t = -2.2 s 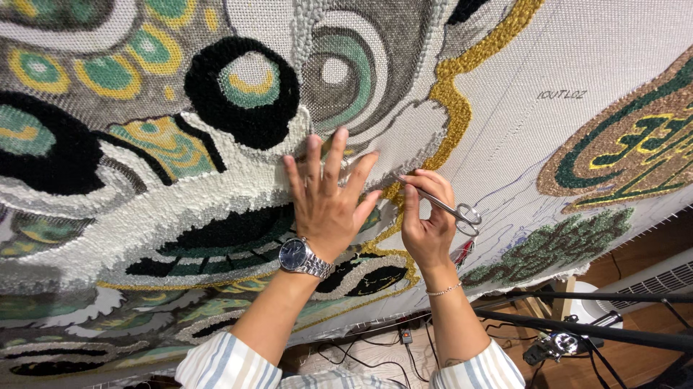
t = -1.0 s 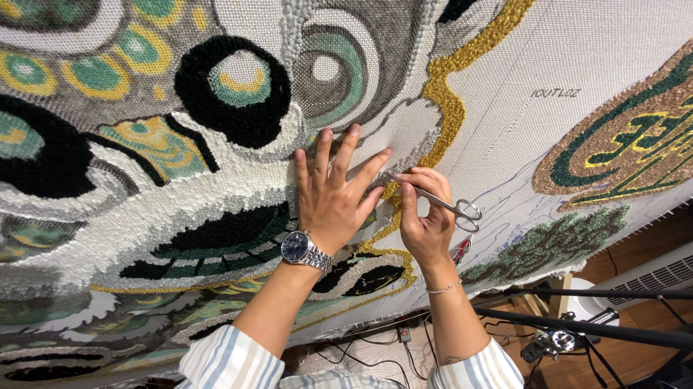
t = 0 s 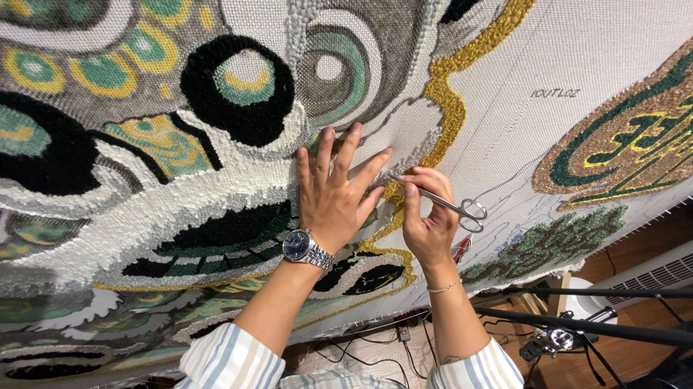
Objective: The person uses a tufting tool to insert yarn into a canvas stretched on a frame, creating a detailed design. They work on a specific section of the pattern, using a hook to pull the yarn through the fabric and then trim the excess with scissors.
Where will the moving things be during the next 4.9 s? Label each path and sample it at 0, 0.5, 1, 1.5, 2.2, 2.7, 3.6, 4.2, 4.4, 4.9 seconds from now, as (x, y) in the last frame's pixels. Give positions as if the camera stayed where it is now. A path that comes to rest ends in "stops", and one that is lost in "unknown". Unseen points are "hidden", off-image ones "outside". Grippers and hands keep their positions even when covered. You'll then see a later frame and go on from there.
small silver scissors: (444, 202) (445, 201) (442, 200) (442, 203) (442, 203) (437, 199) (433, 198) (430, 198) (443, 207) (441, 206)

